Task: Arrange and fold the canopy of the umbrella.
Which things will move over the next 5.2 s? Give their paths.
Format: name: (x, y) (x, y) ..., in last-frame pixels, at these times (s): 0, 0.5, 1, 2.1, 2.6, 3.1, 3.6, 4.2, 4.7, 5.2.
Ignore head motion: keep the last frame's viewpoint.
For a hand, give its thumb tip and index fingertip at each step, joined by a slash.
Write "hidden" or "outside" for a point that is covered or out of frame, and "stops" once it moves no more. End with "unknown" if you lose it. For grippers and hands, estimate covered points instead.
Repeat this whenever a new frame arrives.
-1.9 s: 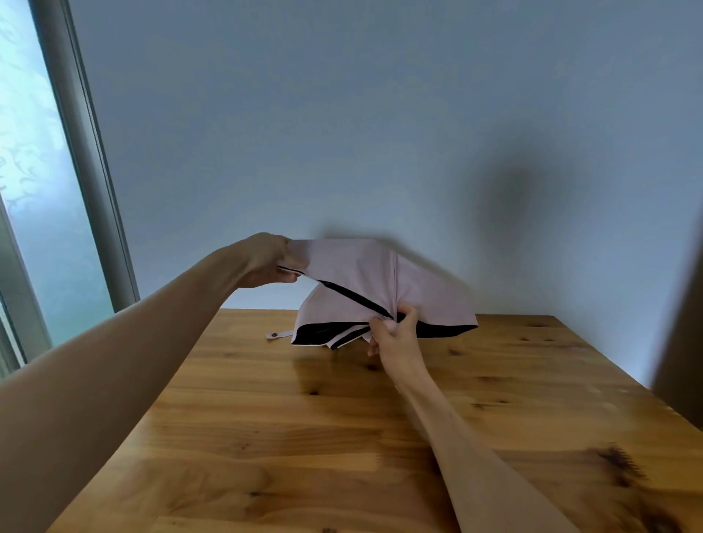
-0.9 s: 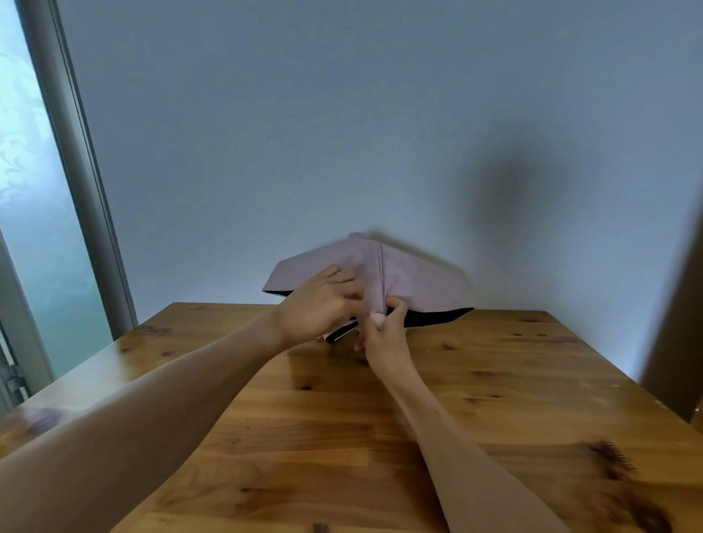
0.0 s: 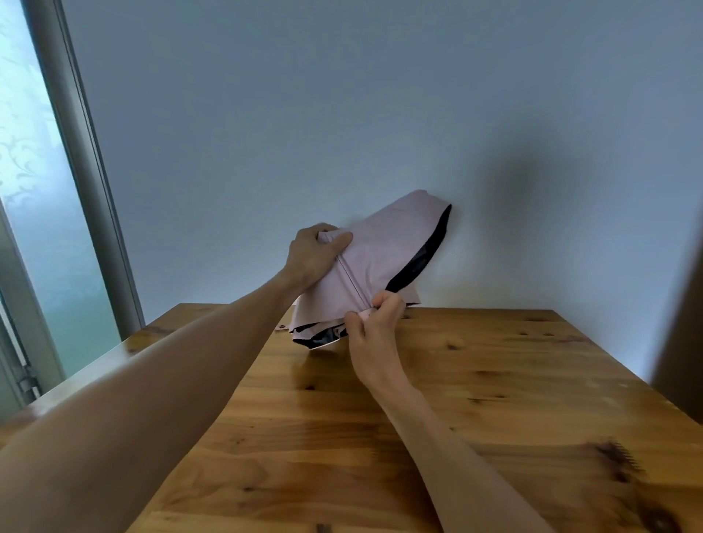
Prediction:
pink folding umbrella: (357, 275) (348, 267) (353, 272) (355, 289) (380, 285) (378, 283) (387, 280) stops
left hand: (349, 235)/(342, 239) (340, 228)/(331, 231) (347, 230)/(339, 234) (339, 239)/(354, 231) (295, 198)/(307, 245) (283, 255)/(271, 242) (362, 290)/(361, 297) (301, 259)/(295, 247) (292, 285)/(290, 294) (286, 289)/(285, 296)
right hand: (356, 314)/(370, 305) (342, 306)/(338, 329) (344, 296)/(333, 328) (350, 326)/(353, 332) (357, 320)/(356, 329) (365, 313)/(357, 321) (380, 301)/(373, 323) (386, 296)/(377, 313) stops

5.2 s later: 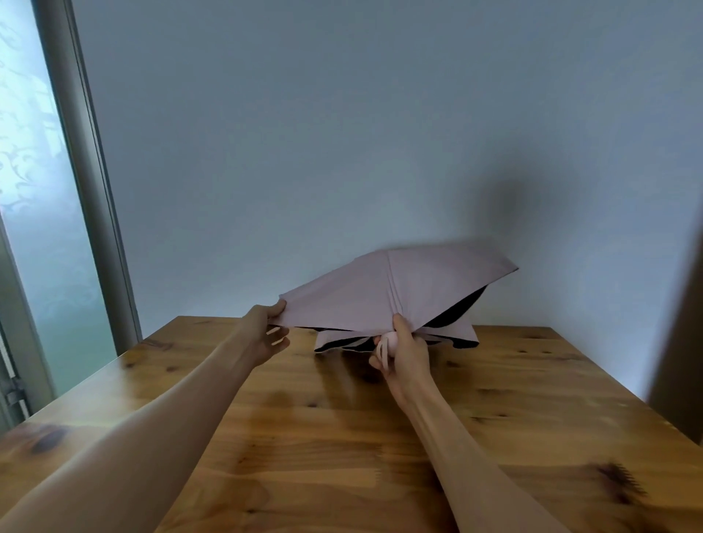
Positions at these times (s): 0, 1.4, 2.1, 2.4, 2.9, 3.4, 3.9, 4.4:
pink folding umbrella: (392, 295) (375, 292) (369, 296) (372, 294) (389, 300) stops
left hand: (288, 304)/(287, 311) (351, 259)/(359, 248) (352, 255)/(360, 255) (322, 218)/(321, 251) (314, 212)/(310, 241) (290, 268)/(287, 254) (347, 312)/(345, 307) (347, 308)/(344, 313)
right hand: (393, 315)/(383, 332) (355, 320)/(362, 346) (350, 334)/(357, 343) (359, 332)/(370, 341) (370, 329)/(373, 348) (370, 328)/(379, 341) (361, 330)/(373, 336) (368, 328)/(377, 338)

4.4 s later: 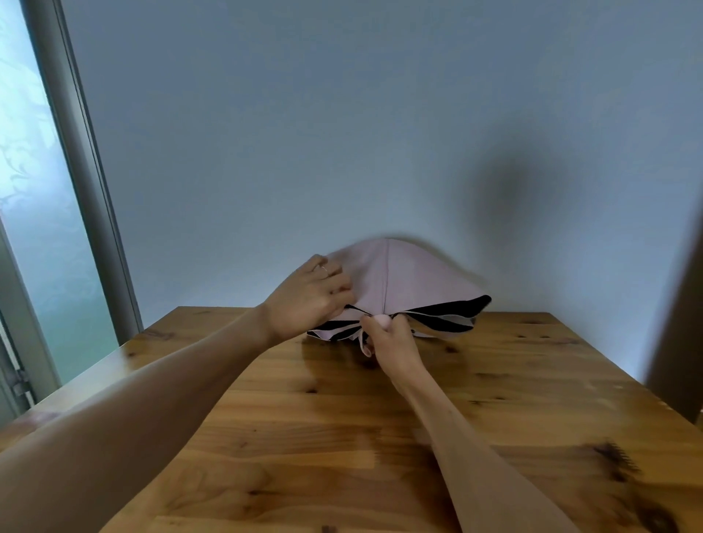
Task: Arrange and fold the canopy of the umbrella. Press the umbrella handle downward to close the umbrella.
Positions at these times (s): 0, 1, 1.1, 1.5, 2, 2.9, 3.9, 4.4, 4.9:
pink folding umbrella: (387, 284) (369, 272) (368, 272) (357, 279) (358, 285) (353, 291) (351, 305) (354, 304) (365, 308)
left hand: (345, 295)/(342, 300) (348, 243)/(338, 256) (349, 243)/(336, 261) (351, 252)/(336, 265) (359, 265)/(352, 279) (347, 258)/(329, 276) (357, 297)/(345, 299) (371, 282)/(355, 300) (387, 286)/(364, 293)
right hand: (366, 315)/(375, 324) (346, 312)/(355, 300) (346, 313)/(352, 316) (335, 322)/(343, 334) (339, 329)/(372, 330) (330, 340)/(357, 343) (327, 349)/(341, 347) (326, 349)/(341, 346) (330, 349)/(332, 345)

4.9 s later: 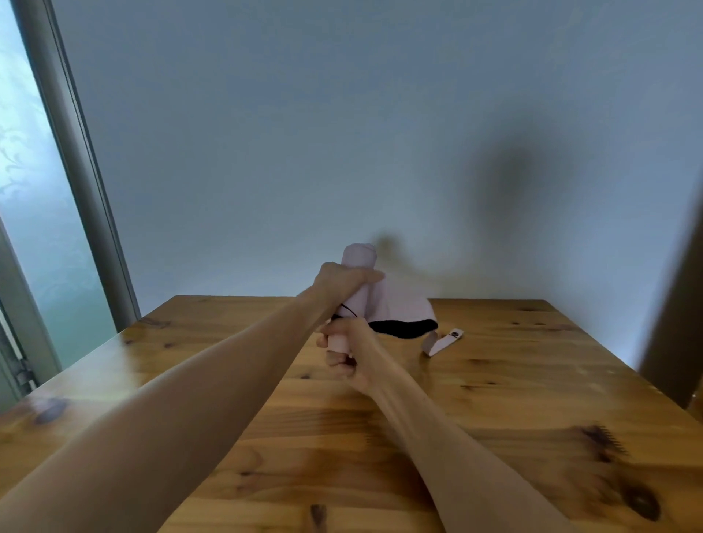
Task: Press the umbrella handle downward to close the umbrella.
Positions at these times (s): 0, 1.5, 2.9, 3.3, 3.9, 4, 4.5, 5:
pink folding umbrella: (358, 295) (336, 284) (341, 296) (337, 304) (333, 306) (337, 306) (353, 315) (353, 310)
left hand: (380, 273)/(358, 280) (347, 277)/(334, 271) (360, 271)/(355, 278) (346, 279)/(333, 288) (338, 283)/(335, 293) (341, 293)/(333, 296) (344, 300)/(345, 294) (325, 303)/(337, 292)
right hand: (323, 336)/(326, 332) (377, 306)/(377, 300) (319, 340)/(336, 336) (326, 345)/(337, 329) (322, 338)/(349, 302) (341, 328)/(349, 297) (377, 314)/(368, 300) (357, 334)/(360, 321)

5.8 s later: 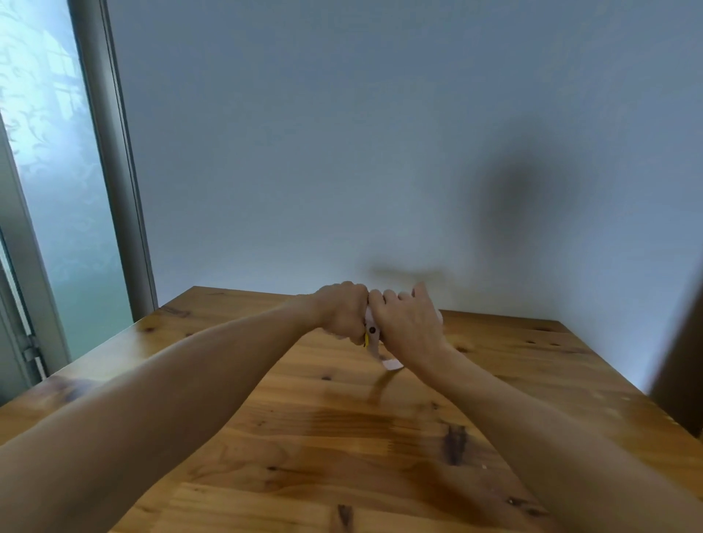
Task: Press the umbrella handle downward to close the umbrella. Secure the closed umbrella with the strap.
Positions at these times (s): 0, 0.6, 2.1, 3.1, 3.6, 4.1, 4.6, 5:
pink folding umbrella: (373, 315) (377, 309) (370, 312) (384, 313) (367, 313) (371, 310) (359, 315) (349, 312)
left hand: (357, 337)/(355, 328) (364, 306)/(355, 305) (353, 335)/(355, 325) (389, 310)/(400, 312) (379, 321)/(373, 315) (385, 327)/(377, 309) (374, 320)/(367, 317) (369, 320)/(357, 317)
right hand: (391, 319)/(386, 315) (386, 332)/(386, 326) (382, 312)/(377, 301) (380, 300)/(387, 308) (402, 303)/(398, 322) (391, 310)/(385, 320) stops

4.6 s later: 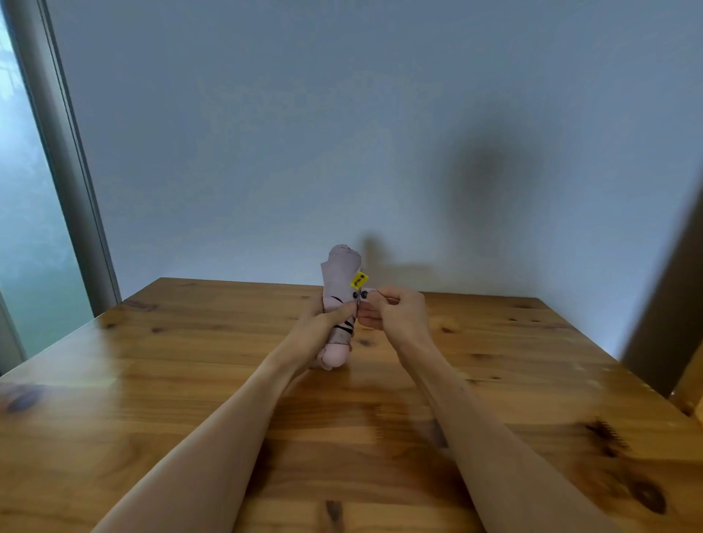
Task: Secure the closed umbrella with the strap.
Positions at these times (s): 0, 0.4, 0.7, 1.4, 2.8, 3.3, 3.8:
pink folding umbrella: (341, 299) (330, 296) (331, 295) (336, 295) (346, 300) (355, 306) (356, 321)
left hand: (357, 304)/(350, 301) (351, 304)/(339, 301) (352, 305)/(332, 296) (358, 306)/(332, 293) (370, 297)/(343, 299) (372, 290)/(361, 312) (366, 293)/(356, 324)
right hand: (371, 294)/(362, 298) (371, 293)/(365, 299) (368, 297)/(363, 304) (359, 300)/(355, 307) (372, 286)/(368, 286) (388, 271)/(389, 275) (363, 295)/(365, 317)

